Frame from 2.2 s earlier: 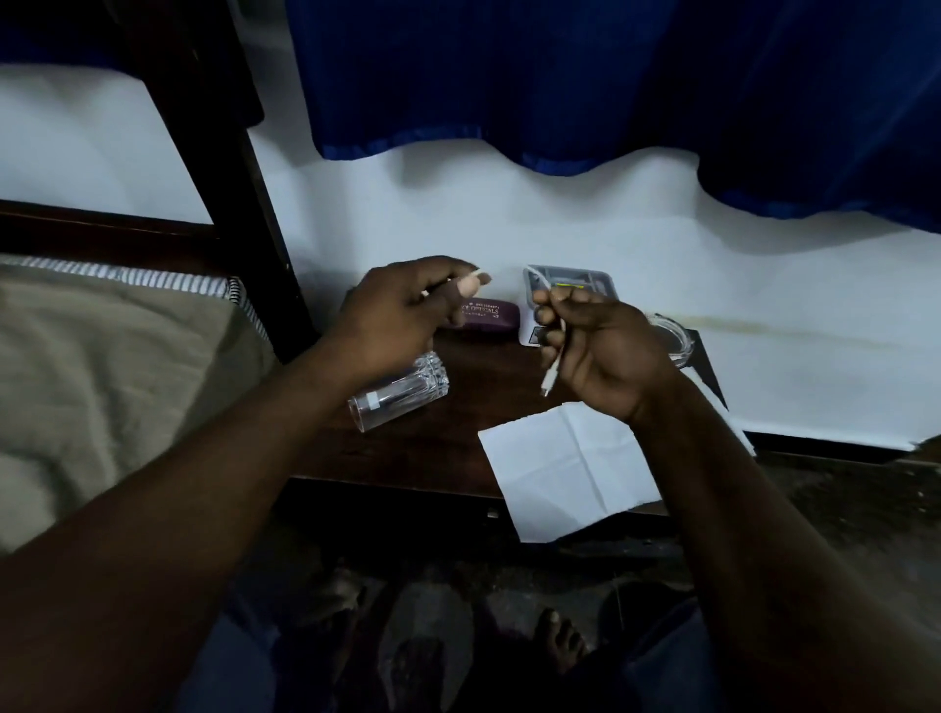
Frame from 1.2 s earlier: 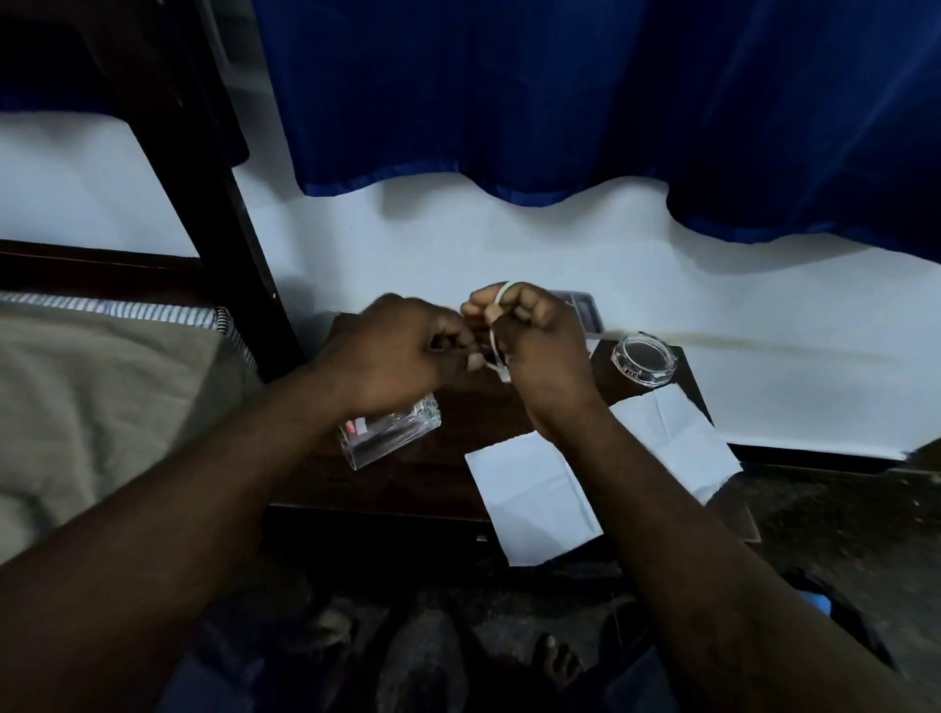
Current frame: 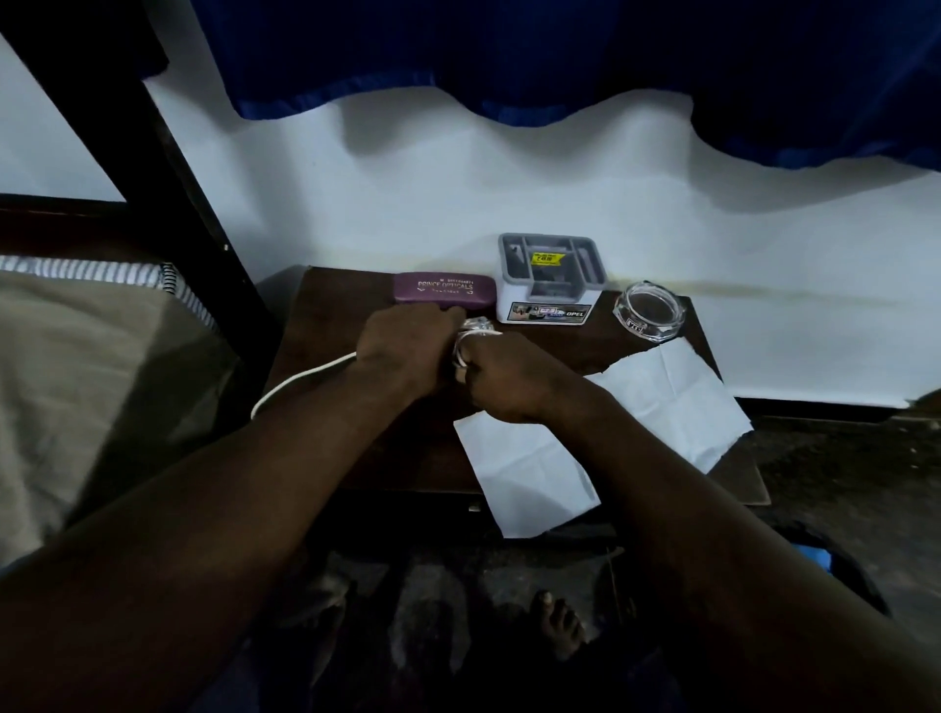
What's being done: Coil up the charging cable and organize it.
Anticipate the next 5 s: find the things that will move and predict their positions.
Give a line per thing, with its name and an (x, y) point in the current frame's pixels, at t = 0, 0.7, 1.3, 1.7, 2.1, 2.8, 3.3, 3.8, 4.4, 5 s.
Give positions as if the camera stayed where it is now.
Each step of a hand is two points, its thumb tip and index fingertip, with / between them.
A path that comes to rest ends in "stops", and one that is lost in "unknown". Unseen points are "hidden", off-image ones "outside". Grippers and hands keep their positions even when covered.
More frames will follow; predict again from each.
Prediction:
white charging cable: (460, 345) (461, 344) (455, 341) (453, 331) (429, 325) (430, 282) (448, 289) (475, 293) (457, 285) (468, 268)
clear drinking glass: (459, 332) (459, 325) (453, 316) (430, 303) stops
left hand: (463, 360)/(460, 317) (452, 365)/(461, 296) (440, 360)/(456, 292) (443, 335)/(465, 296) (438, 255)/(446, 260) (415, 174)/(431, 218) (425, 185)/(438, 223) (464, 233)/(456, 249) (463, 221)/(445, 246) (444, 221)/(442, 247)
right hand: (469, 367)/(457, 365) (476, 379)/(470, 379) (472, 375)/(461, 373) (465, 342)/(454, 361) (449, 271)/(448, 286) (462, 229)/(453, 242) (463, 251)/(439, 255) (480, 256)/(466, 255) (466, 260)/(437, 256) (491, 231)/(466, 244)

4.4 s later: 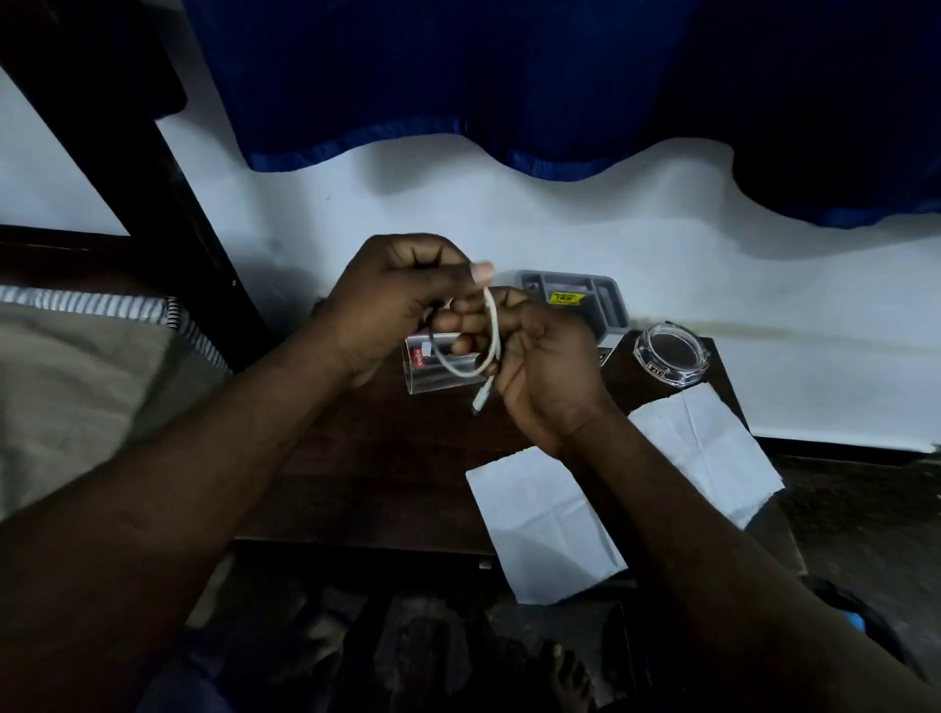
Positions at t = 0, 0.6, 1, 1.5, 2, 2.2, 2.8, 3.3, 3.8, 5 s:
white charging cable: (479, 341) (491, 321) (492, 326) (507, 334) (497, 346) (493, 355) (538, 314) (488, 340) (484, 354) (491, 329)
left hand: (489, 275)/(467, 300) (466, 269)/(463, 297) (475, 297)/(488, 308) (491, 304)/(485, 338) (479, 330)/(488, 347) (473, 358)/(497, 383) (517, 358)/(501, 374) (475, 311)/(479, 301) (474, 293)/(477, 304) (491, 296)/(482, 297)
right hand: (489, 314)/(459, 310) (517, 283)/(491, 299) (529, 283)/(516, 298) (547, 271)/(518, 307) (518, 274)/(507, 273) (515, 300)/(521, 273) (539, 280)/(526, 273) (490, 283)/(465, 327) (489, 288)/(488, 330) (503, 274)/(464, 335)

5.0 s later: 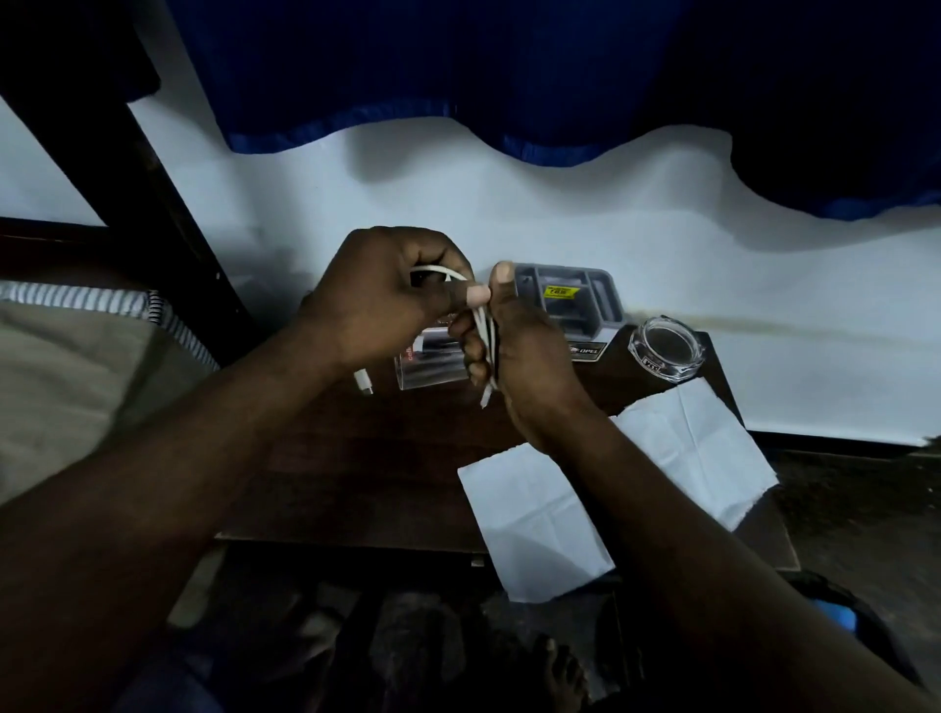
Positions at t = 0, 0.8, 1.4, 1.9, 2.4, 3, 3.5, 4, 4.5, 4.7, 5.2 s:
white charging cable: (482, 323) (512, 308) (509, 309) (512, 312) (504, 309) (434, 261) (449, 273) (487, 301) (449, 273) (463, 278) (485, 284)
left hand: (482, 290)/(473, 291) (471, 345)/(506, 353) (487, 286)/(500, 327) (498, 310)/(494, 311) (494, 302)/(484, 305) (415, 251)/(412, 262) (431, 266)/(427, 278) (471, 293)/(479, 295) (432, 274)/(432, 279) (445, 287)/(446, 288) (469, 285)/(470, 288)
right hand: (494, 267)/(454, 330) (569, 254)/(554, 270) (563, 252)/(547, 274) (552, 259)/(543, 285) (545, 272)/(499, 298) (496, 315)/(483, 316) (510, 294)/(506, 301) (494, 291)/(509, 297) (449, 366)/(435, 329) (444, 351)/(444, 342) (500, 298)/(534, 300)

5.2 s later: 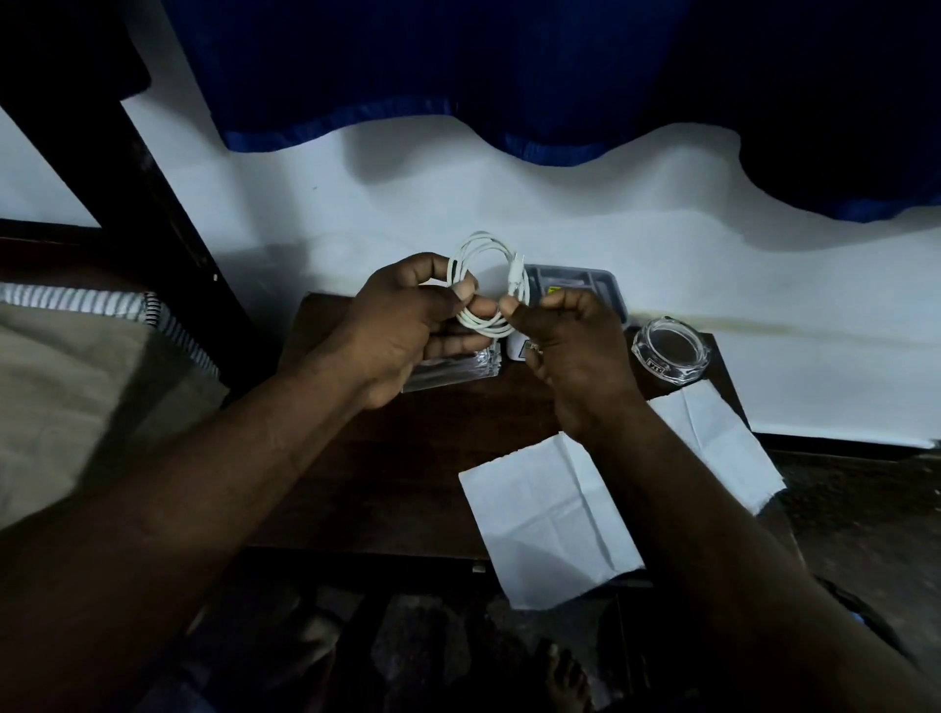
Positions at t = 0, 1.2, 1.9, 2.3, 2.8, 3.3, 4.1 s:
white charging cable: (487, 285) (491, 318) (473, 327) (457, 340) (464, 336) (464, 326) (473, 322)
left hand: (470, 287)/(471, 289) (470, 301)/(484, 301) (457, 305)/(466, 302) (434, 290)/(462, 302) (468, 272)/(484, 292) (450, 286)/(482, 276) (456, 270)/(474, 294)
right hand: (502, 300)/(536, 302) (550, 305)/(562, 260) (530, 310)/(542, 318) (513, 332)/(512, 329) (493, 314)/(512, 327) (490, 314)/(515, 318) (471, 351)/(475, 340)

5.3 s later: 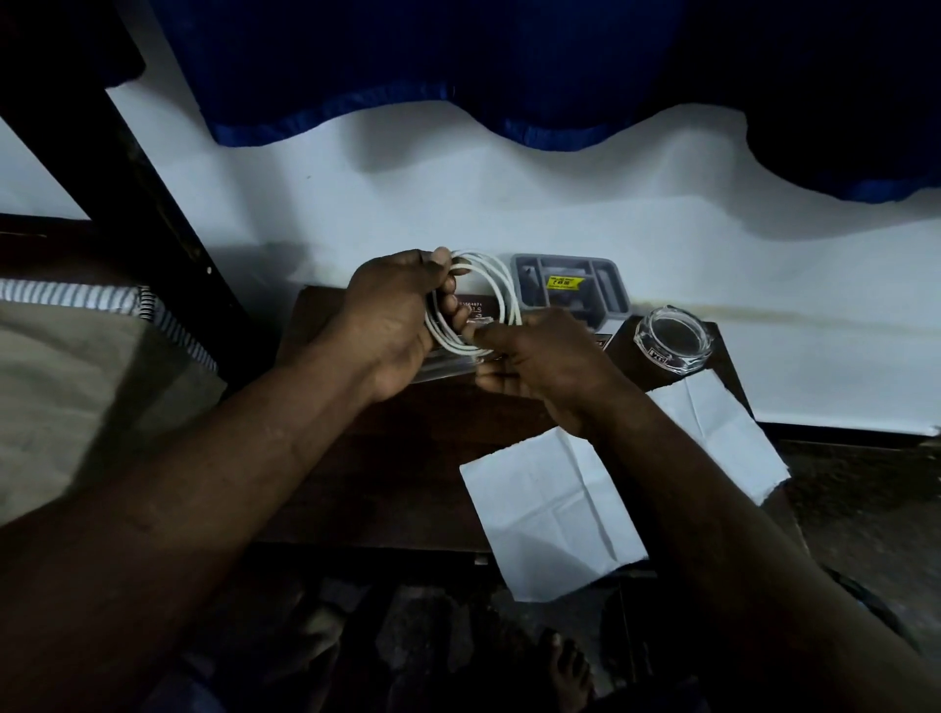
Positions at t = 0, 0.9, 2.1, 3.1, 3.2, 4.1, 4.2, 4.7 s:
white charging cable: (473, 303) (441, 301) (443, 308) (454, 315) (447, 314) (425, 313) (428, 312) (442, 308)
left hand: (448, 255)/(457, 273) (413, 254)/(439, 248) (422, 265)/(428, 257) (437, 260)/(449, 256) (420, 257)/(439, 251) (394, 267)/(421, 259) (398, 265)/(425, 255) (413, 262)/(440, 253)
right hand: (466, 331)/(469, 337) (492, 300)/(491, 298) (465, 315)/(487, 305) (468, 324)/(483, 287) (454, 325)/(482, 284) (447, 304)/(457, 293) (441, 300)/(458, 291) (442, 307)/(456, 312)

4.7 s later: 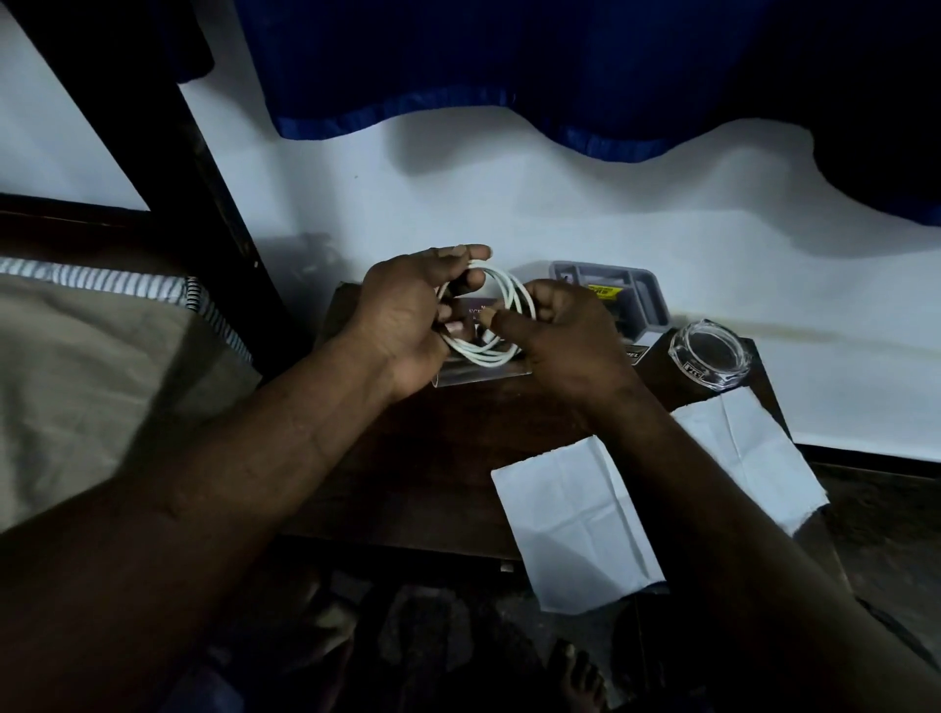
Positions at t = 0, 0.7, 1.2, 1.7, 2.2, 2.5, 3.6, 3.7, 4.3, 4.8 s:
white charging cable: (487, 313) (441, 314) (408, 307) (403, 311) (402, 319) (397, 302) (386, 301) (393, 298) (413, 313) (393, 327)
left hand: (460, 265)/(488, 258) (432, 264)/(445, 269) (382, 271)/(397, 264) (374, 282)/(377, 280) (389, 273)/(391, 285) (373, 264)/(378, 268) (363, 263)/(376, 259) (370, 262)/(387, 255) (393, 274)/(423, 283) (388, 285)/(394, 289)
right hand: (487, 312)/(500, 318) (484, 312)/(482, 305) (431, 309)/(448, 288) (430, 292)/(434, 292) (430, 284)/(429, 287) (448, 264)/(444, 282) (407, 307)/(407, 289) (410, 312)/(408, 296) (442, 297)/(443, 284) (417, 301)/(419, 295)

